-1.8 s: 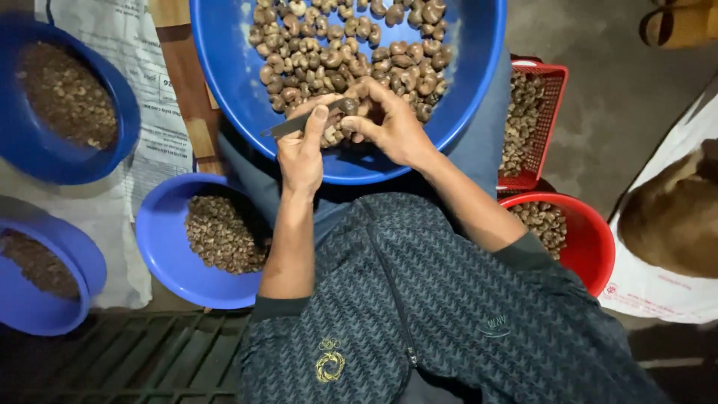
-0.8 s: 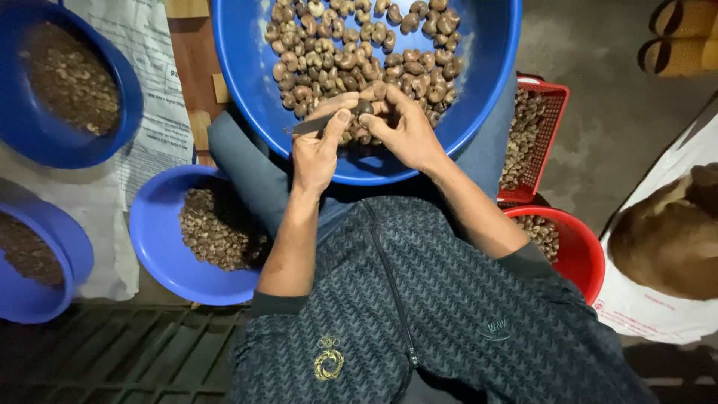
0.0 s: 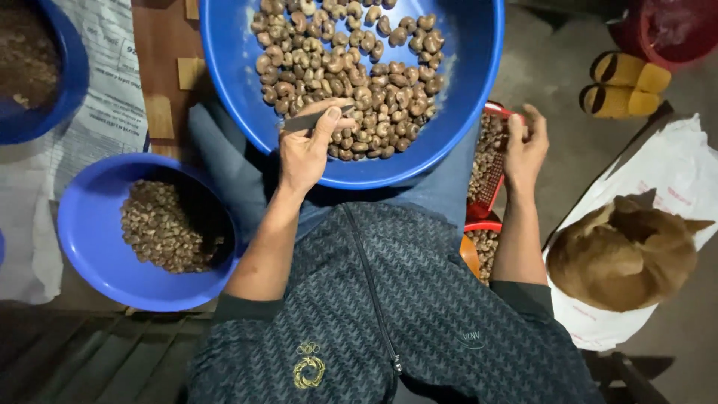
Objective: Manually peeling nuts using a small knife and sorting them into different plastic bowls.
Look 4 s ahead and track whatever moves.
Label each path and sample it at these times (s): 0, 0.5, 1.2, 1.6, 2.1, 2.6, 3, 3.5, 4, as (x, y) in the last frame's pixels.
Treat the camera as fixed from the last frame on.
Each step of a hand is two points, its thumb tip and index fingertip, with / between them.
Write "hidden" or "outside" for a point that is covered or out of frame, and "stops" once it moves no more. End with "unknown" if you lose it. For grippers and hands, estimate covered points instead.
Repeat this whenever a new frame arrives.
right hand: (515, 118)/(524, 105) (384, 52)/(391, 32) (359, 104)/(355, 81) (360, 117)/(360, 91) (359, 124)/(359, 94) (356, 123)/(356, 97) (363, 118)/(361, 97) stops

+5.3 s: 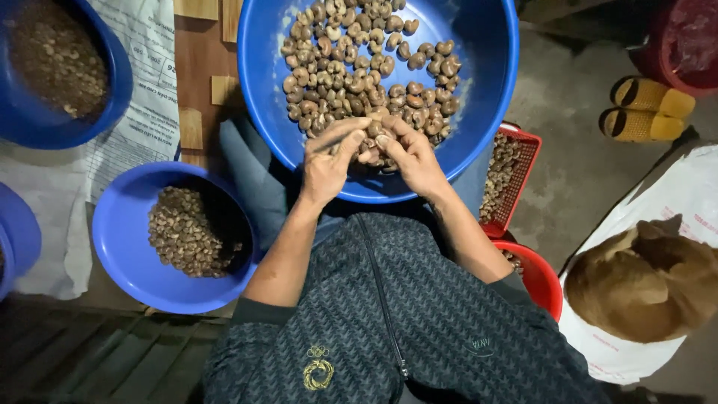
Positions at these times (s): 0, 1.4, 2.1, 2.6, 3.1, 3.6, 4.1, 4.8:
brown cashew nut: hidden hidden (403, 73) (370, 136) stops
right hand: (378, 137)/(367, 121) (475, 78)/(482, 52) (398, 83)/(407, 73) (378, 140)/(375, 121) (378, 143)/(370, 124) (380, 137)/(368, 120) (384, 138)/(372, 121) (373, 145)/(372, 120)

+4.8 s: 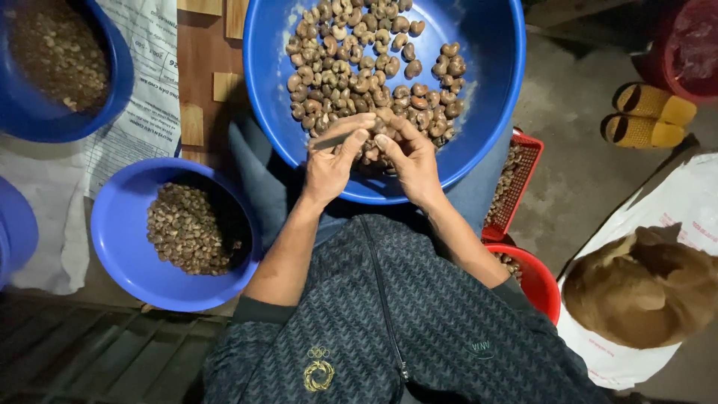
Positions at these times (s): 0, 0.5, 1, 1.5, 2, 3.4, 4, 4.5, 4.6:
small dark knife: (335, 140) (336, 139) (336, 141) (336, 139) (340, 142) (346, 136) (309, 99) (315, 96) (315, 98)
left hand: (365, 130)/(373, 124) (367, 129)/(376, 122) (365, 129)/(373, 122) (366, 130)/(373, 123) (369, 131)/(376, 125) (371, 127)/(379, 120) (339, 91)/(349, 83) stops
right hand: (383, 139)/(382, 114) (392, 130)/(381, 113) (392, 132)/(382, 115) (387, 133)/(381, 115) (391, 133)/(380, 112) (558, 135)/(572, 122) (405, 109)/(412, 99) (383, 101)/(392, 90) (378, 104)/(382, 88)

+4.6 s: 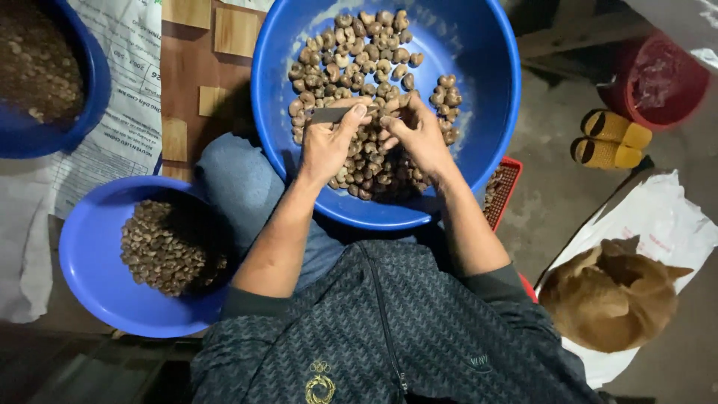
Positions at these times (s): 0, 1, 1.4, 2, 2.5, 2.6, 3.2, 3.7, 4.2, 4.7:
small dark knife: (333, 113) (351, 121) (352, 123) (351, 118) (349, 119) (350, 121) (349, 120) (346, 116) (352, 122) (354, 125)
left hand: (360, 109)/(369, 102) (376, 116)/(386, 109) stops
right hand: (387, 122)/(390, 107) (384, 130)/(391, 103) (381, 132)/(390, 104) (384, 130)/(391, 106) (395, 125)/(396, 106) (396, 124)/(395, 103) (391, 126)/(392, 103) (390, 128)/(391, 102) (394, 126)/(390, 109) (394, 119)/(381, 119)

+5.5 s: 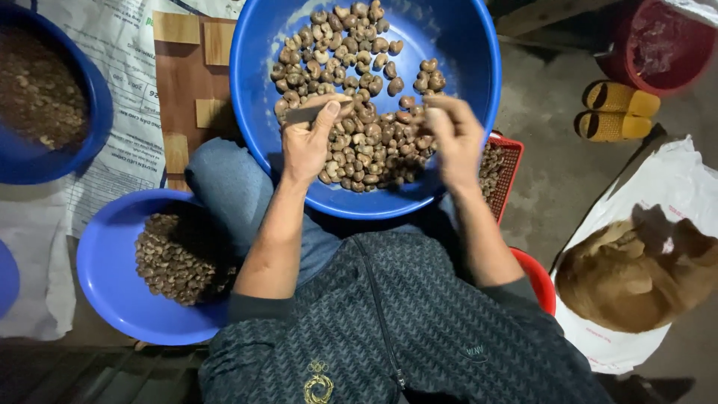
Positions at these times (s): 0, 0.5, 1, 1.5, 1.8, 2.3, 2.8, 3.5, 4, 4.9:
small dark knife: (309, 112) (297, 102) (284, 99) (290, 103) (289, 98) (298, 112) (302, 115) (305, 119) (309, 119) (304, 114)
brown cashew nut: hidden hidden hidden hidden (339, 75) (347, 101) (348, 106) stops
left hand: (336, 103)/(344, 98) (322, 96)/(328, 89) (305, 96)/(311, 86) (302, 100)/(309, 91) (307, 97)/(311, 84) (323, 104)/(337, 95) (329, 107)/(338, 100) (332, 110)/(341, 103) (334, 114)/(344, 108) (329, 110)/(340, 104)
right hand: (431, 109)/(426, 102) (497, 165)/(500, 163) (490, 112)/(496, 97) (346, 70)/(347, 57) (339, 82)/(344, 75) (352, 107)/(353, 96) (347, 115)/(351, 102) (347, 118)/(350, 108) stops

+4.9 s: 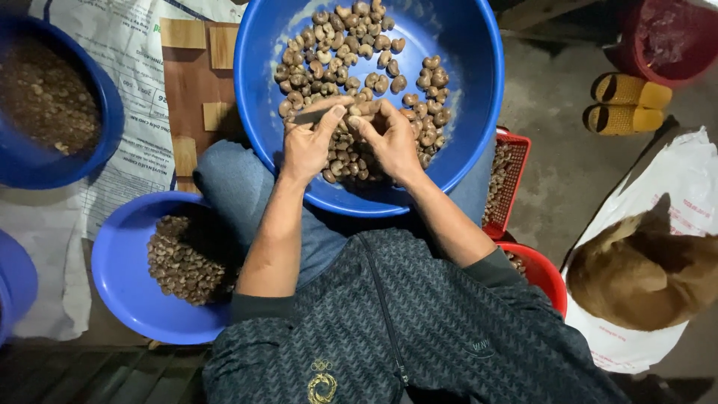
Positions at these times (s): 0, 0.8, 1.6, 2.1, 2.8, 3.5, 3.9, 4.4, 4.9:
small dark knife: (315, 116) (307, 115) (308, 114) (283, 116) (298, 116) (309, 122) (305, 122) (312, 125) (313, 126)
brown cashew nut: (357, 110) (456, 94) hidden hidden hidden hidden hidden hidden hidden
brown cashew nut: hidden hidden hidden hidden (348, 105) (352, 117) (353, 118) (349, 122) (350, 125)
left hand: (341, 111)/(351, 105) (333, 106)/(340, 99) (333, 109)/(339, 104) (305, 105)/(312, 95) (323, 104)/(329, 97) (332, 113)/(340, 107) (336, 117)/(343, 110) (342, 119)/(347, 114) (343, 120)/(348, 114)
right hand: (355, 119)/(359, 110) (455, 102)/(453, 98) (503, 147)/(522, 135) (370, 93)/(363, 71) (356, 110)/(353, 107) (354, 123)/(355, 107) (357, 121)/(356, 106) (347, 130)/(354, 109) (349, 130)/(359, 111)

